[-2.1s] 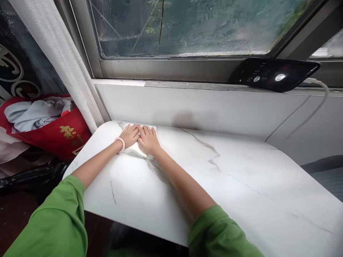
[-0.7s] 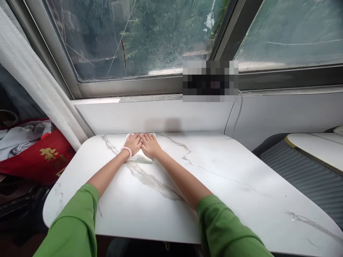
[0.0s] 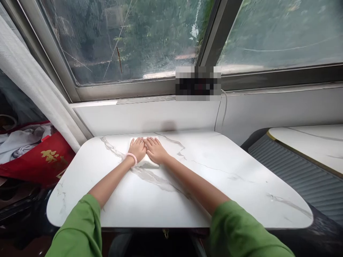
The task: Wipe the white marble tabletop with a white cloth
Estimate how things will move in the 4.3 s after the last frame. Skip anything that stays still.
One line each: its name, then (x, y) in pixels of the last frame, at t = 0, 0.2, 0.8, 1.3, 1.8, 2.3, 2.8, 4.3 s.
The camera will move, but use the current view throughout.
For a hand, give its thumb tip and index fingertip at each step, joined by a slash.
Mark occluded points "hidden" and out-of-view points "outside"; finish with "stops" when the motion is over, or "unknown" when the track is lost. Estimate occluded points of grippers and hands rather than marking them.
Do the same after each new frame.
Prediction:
white cloth: (145, 152) (151, 169) (167, 195) (160, 144) (160, 143) (201, 195) (189, 160) (253, 198)
left hand: (145, 146)/(146, 142) (151, 159)/(151, 151) (167, 185)/(170, 171) (157, 137)/(161, 135) (159, 138)/(161, 133) (207, 192)/(200, 173) (194, 157)/(192, 147) (270, 201)/(258, 179)
right hand: (147, 149)/(143, 140) (154, 164)/(149, 152) (169, 188)/(162, 170) (161, 137)/(157, 131) (164, 137)/(158, 132) (204, 187)/(193, 170) (195, 155)/(186, 147) (263, 194)/(245, 174)

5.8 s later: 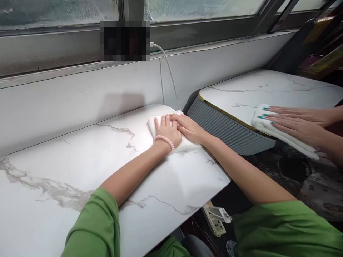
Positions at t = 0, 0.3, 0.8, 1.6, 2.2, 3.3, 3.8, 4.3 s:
white cloth: (173, 133) (201, 167) (201, 169) (153, 117) (158, 135) (146, 143) (134, 122) (135, 138)
left hand: (177, 128)/(173, 119) (211, 164)/(205, 147) (210, 167)/(204, 149) (155, 112)/(156, 107) (159, 131)/(159, 121) (149, 138)/(148, 127) (136, 117)/(138, 113) (138, 134)/(138, 124)
right hand: (176, 126)/(166, 120) (210, 161)/(197, 147) (207, 162)/(194, 149) (156, 110)/(148, 107) (162, 129)/(153, 122) (149, 136)/(140, 130) (139, 115)/(132, 112) (140, 132)/(134, 123)

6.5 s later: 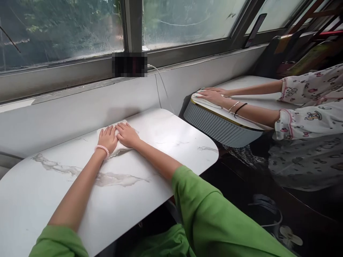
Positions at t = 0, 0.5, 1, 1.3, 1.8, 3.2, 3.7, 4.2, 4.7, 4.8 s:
white cloth: (116, 140) (122, 179) (117, 197) (100, 161) (97, 144) (71, 158) (68, 179) (52, 255) (36, 184) (34, 177)
left hand: (115, 135)/(116, 128) (123, 171)/(124, 156) (114, 186)/(116, 169) (95, 149)/(98, 143) (95, 138)/(97, 133) (65, 151)/(69, 145) (60, 171)/(67, 162) (42, 244)/(54, 214) (27, 179)/(35, 169) (26, 172)/(33, 163)
right hand: (119, 133)/(116, 126) (125, 171)/(122, 155) (117, 187)/(112, 167) (99, 152)/(97, 141) (97, 139)/(96, 131) (68, 152)/(68, 144) (64, 172)/(64, 159) (49, 245)/(46, 217) (30, 179)/(32, 167) (29, 173)/(31, 162)

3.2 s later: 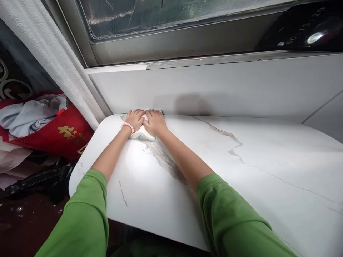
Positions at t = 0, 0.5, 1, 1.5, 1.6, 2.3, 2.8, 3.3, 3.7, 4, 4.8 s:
white cloth: (143, 126) (138, 143) (124, 194) (117, 133) (116, 127) (105, 156) (101, 179) (121, 125) (122, 128) (120, 156) (127, 160)
left hand: (142, 118)/(146, 113) (137, 133)/(142, 128) (121, 182)/(130, 166) (114, 126)/(119, 121) (113, 120)/(118, 116) (105, 146)/(110, 138) (95, 169)/(99, 158) (121, 118)/(125, 114) (121, 122)/(125, 117) (117, 149)/(123, 139) (123, 152)/(129, 140)
right hand: (145, 120)/(145, 112) (139, 136)/(141, 124) (124, 186)/(124, 164) (115, 127)/(117, 118) (115, 122)/(117, 114) (107, 149)/(109, 136) (95, 174)/(99, 155) (122, 119)/(124, 114) (123, 123)/(125, 116) (121, 151)/(123, 138) (126, 155)/(126, 140)

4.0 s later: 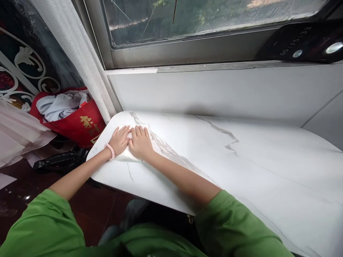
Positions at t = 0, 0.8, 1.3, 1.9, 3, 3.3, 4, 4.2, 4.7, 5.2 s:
white cloth: (129, 144) (135, 148) (144, 121) (150, 144) (171, 122) (172, 127) (199, 200) (198, 193) (201, 128) (202, 131)
left hand: (127, 138)/(132, 131) (132, 141)/(138, 132) (143, 116)/(147, 113) (148, 135)/(151, 128) (170, 116)/(174, 113) (171, 121)/(174, 116) (203, 194)/(201, 172) (201, 187)/(203, 167) (201, 124)/(203, 118) (205, 129)/(206, 121)
right hand: (131, 139)/(132, 129) (135, 143)/(135, 131) (147, 116)/(144, 112) (152, 137)/(150, 127) (177, 116)/(172, 113) (177, 121)/(173, 115) (205, 191)/(195, 165) (205, 184)/(194, 161) (205, 123)/(199, 116) (210, 127)/(203, 118)

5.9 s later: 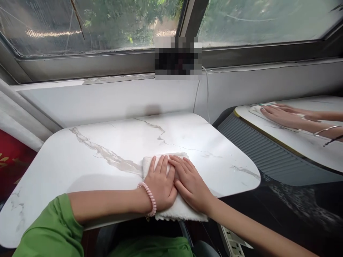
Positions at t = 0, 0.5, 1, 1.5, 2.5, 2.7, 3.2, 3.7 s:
white cloth: (171, 187) (161, 132) (159, 129) (207, 174) (192, 127) (191, 126) (197, 151) (190, 167)
left hand: (176, 184)/(175, 164) (162, 127)/(162, 121) (161, 126)/(160, 120) (217, 171)/(209, 154) (200, 124)/(197, 117) (198, 122)/(195, 115) (207, 150)/(206, 138) (201, 164)/(198, 147)
right hand: (175, 177)/(165, 158) (163, 126)/(157, 121) (164, 125)/(158, 119) (214, 163)/(201, 152) (198, 120)/(189, 116) (197, 119)/(188, 115) (206, 145)/(198, 136) (200, 157)/(189, 146)

